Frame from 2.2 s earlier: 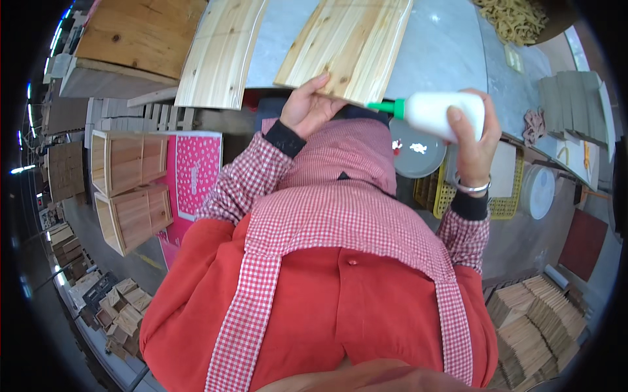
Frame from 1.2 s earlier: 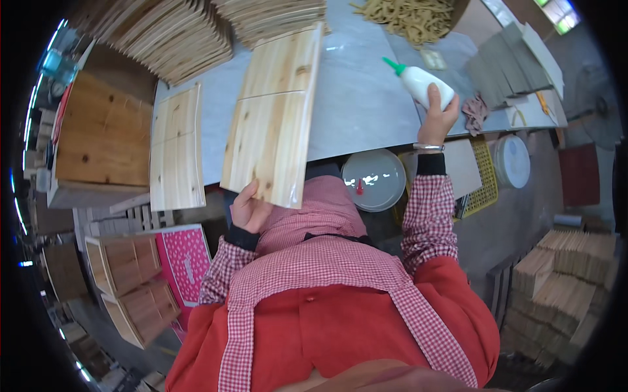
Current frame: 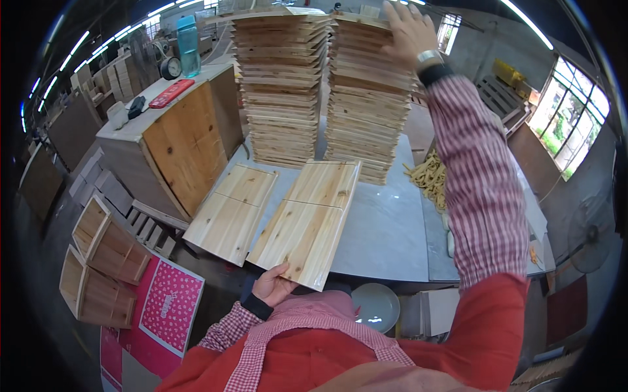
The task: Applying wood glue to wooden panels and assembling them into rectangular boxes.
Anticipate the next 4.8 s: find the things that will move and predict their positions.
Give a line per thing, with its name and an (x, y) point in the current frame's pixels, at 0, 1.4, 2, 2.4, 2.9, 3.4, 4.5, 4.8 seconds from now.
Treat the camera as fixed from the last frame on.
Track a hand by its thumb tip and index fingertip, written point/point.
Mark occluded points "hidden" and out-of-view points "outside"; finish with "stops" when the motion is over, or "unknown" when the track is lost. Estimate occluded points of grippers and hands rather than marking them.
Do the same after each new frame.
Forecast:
grooved wooden panel: (307, 220) (290, 211) (302, 211) (304, 213) (301, 214) (308, 214) (304, 219) (303, 218)
grooved wooden panel: (368, 22) (346, 243) (341, 245) (347, 248) stops
small grey square board: hidden hidden hidden hidden (523, 212) (517, 174) (361, 179) (364, 178)
left hand: (286, 265)/(297, 255) (288, 265)/(286, 251) (290, 268)/(289, 259) (290, 264)/(288, 253) (292, 268)/(290, 259) (300, 266)/(300, 258) (299, 273)/(298, 267) (299, 275)/(297, 268)
right hand: (393, 42)/(390, 5) (330, 295)/(336, 268) (327, 297)/(332, 273) (466, 263)/(469, 260) (523, 225)/(523, 225) (531, 179)/(532, 171) (375, 173)/(372, 163) (378, 172)/(376, 165)

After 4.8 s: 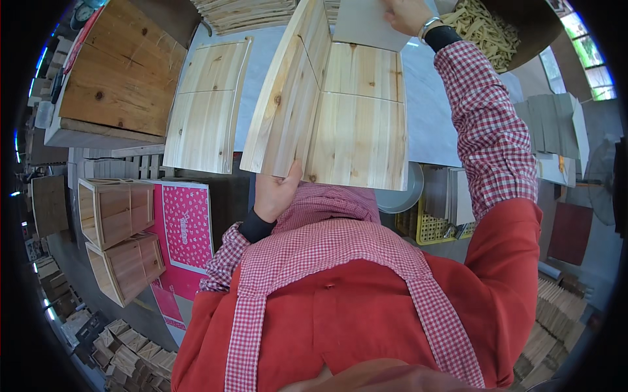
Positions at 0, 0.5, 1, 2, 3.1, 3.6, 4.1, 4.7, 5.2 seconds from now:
grooved wooden panel: (289, 88) (290, 91) (303, 86) (285, 79) (300, 88) (296, 91) (293, 99) (293, 92) (299, 88)
brownish square divider board: (464, 198) (464, 198) (466, 197) (469, 195) (431, 84) (373, 73) (367, 73) (361, 70) (360, 73)
left hand: (297, 165)/(295, 155) (297, 167)/(296, 157) (305, 169)/(301, 157) (294, 153)/(283, 134) (307, 162)/(302, 157) (308, 164)/(302, 158) (309, 167)/(302, 156) (304, 170)/(301, 158) (304, 168)/(303, 153)
right hand: (391, 12)/(386, 3) (381, 13)/(380, 6) (375, 14)/(378, 5) (464, 209)/(466, 222) (480, 100)/(481, 86) (422, 64)/(421, 55) (403, 65)/(411, 56) (379, 63)/(393, 49) (377, 67)/(393, 55)

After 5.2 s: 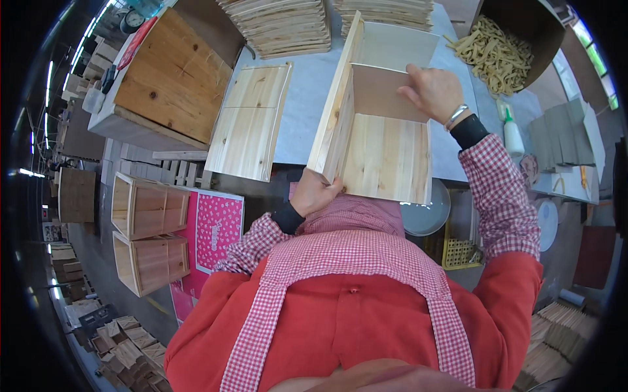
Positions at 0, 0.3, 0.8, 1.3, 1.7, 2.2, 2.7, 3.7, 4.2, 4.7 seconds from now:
grooved wooden panel: (337, 106) (338, 98) (340, 102) (350, 99) (352, 96) (347, 113) (347, 113) (321, 107) (306, 110) (307, 113)
grooved wooden panel: hidden hidden hidden hidden hidden outside hidden (486, 129) (464, 140) (452, 134)
brownish square divider board: (390, 93) (393, 94) (416, 93) stops
left hand: (339, 177)/(338, 164) (340, 171)/(338, 162) (340, 178)/(338, 166) (344, 180)/(342, 160) (351, 182)/(343, 153) (299, 193)/(293, 165) (275, 209)/(265, 182) (358, 5)/outside (354, 14)/(351, 17) (352, 17)/(353, 21)
right hand: (404, 87)/(417, 75) (403, 76)/(412, 63) (394, 38)/(402, 33) (394, 38)/(407, 34) outside outside unknown

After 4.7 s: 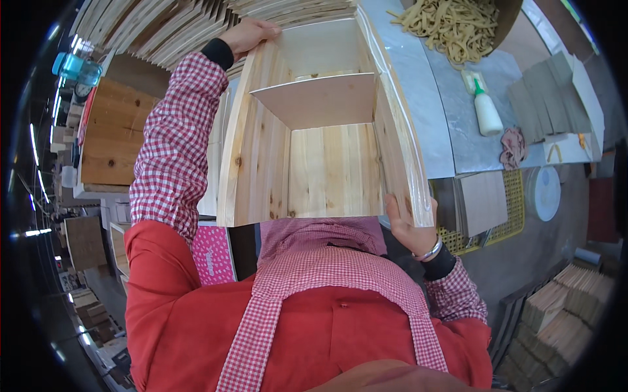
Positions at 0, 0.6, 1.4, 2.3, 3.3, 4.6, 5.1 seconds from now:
grooved wooden panel: (255, 132) (263, 135) (248, 225) stops
grooved wooden panel: (214, 157) (214, 157) (214, 157) (202, 169) (273, 46) (294, 150) (291, 150)
grooved wooden panel: (394, 122) (396, 115) (398, 127) (392, 195) stops
brownish square divider board: (322, 100) (322, 100) (319, 107) (243, 165) (243, 165) hidden hidden
left hand: (278, 30)/(282, 33) (289, 31)/(283, 34) (294, 74)/(298, 66) (197, 192)/(206, 182) (308, 187)/(300, 161) (243, 201)/(228, 171) (236, 204)/(222, 176)
right hand: (390, 200)/(395, 189) (393, 186)/(401, 187) (394, 183)/(409, 168) (471, 177)/(490, 155) (386, 145)/(325, 101) (344, 179)/(304, 161) (361, 216)/(354, 183)

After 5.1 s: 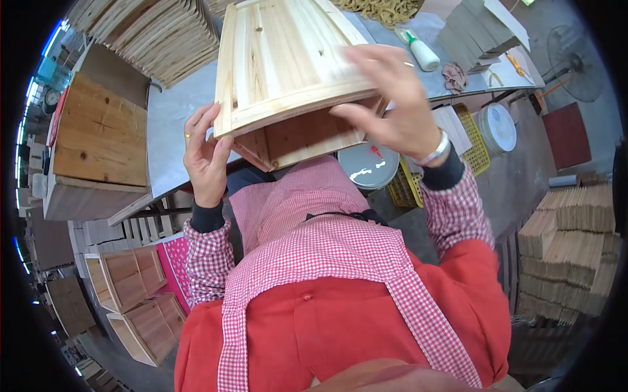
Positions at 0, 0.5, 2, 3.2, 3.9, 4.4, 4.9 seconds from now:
grooved wooden panel: (285, 59) (298, 52) (284, 54) stops
yellow rubber band: hidden hidden (303, 103) hidden (265, 92) (297, 17) (213, 88)
left hand: (231, 134)/(217, 105) (222, 147)/(208, 117) (317, 102)/(282, 22) (247, 176)/(248, 161) (364, 110)/(391, 85) (386, 120)/(406, 100) (392, 111)/(392, 84)
right hand: (354, 93)/(346, 55) (384, 101)/(382, 67) (333, 54)/(331, 47) (387, 119)/(387, 116) (384, 95)/(377, 85) (341, 21)/(346, 24) (381, 37)/(387, 31)

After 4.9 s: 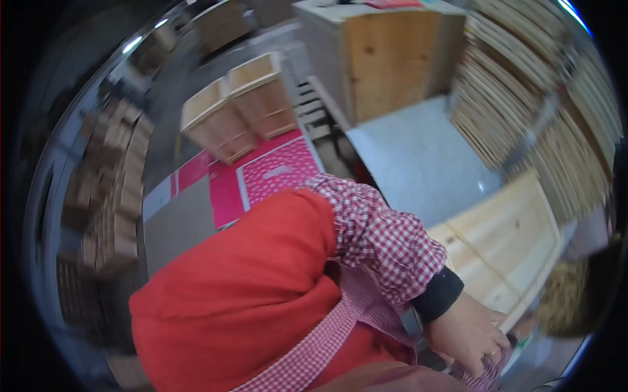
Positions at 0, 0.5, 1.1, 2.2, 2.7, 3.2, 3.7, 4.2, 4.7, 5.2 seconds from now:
grooved wooden panel: (413, 242) (413, 242) (413, 242) (413, 242) (413, 242) (413, 242) (413, 242) (413, 242) (412, 241) (432, 245)
grooved wooden panel: (496, 250) (496, 250) (496, 250) (496, 250) (496, 250) (496, 250) (496, 250) (496, 250) (497, 239) (513, 250)
grooved wooden panel: (428, 285) (428, 285) (428, 285) (428, 285) (428, 285) (428, 285) (428, 285) (428, 285) (427, 276) (446, 285)
grooved wooden panel: (458, 332) (458, 332) (458, 332) (458, 332) (458, 332) (458, 332) (458, 332) (458, 332) (457, 329) (470, 325)
yellow rubber band: (483, 261) (483, 261) (483, 261) (483, 261) (483, 261) (483, 261) (501, 249) (511, 242) (516, 238) (520, 236)
yellow rubber band: hidden (549, 316) (432, 220) (408, 240) (349, 267) (427, 290) (409, 206) (440, 230) (467, 252) (489, 271)
left hand: (457, 354)/(478, 349) (455, 227)/(474, 214) (440, 237)/(446, 231) (399, 221)/(430, 204) (342, 262)/(347, 251) (386, 224)/(394, 215) (377, 235)/(396, 238) (378, 236)/(394, 240) (504, 189)/(505, 195) (514, 195)/(502, 193)
right hand: (528, 302)/(535, 304) (533, 319)/(543, 307) (437, 245)/(444, 232) (424, 265)/(428, 244) (355, 309)/(361, 292) (458, 364)/(455, 370) (436, 340)/(438, 342) (438, 343)/(442, 339) (534, 274)/(543, 262) (549, 250)/(544, 255)

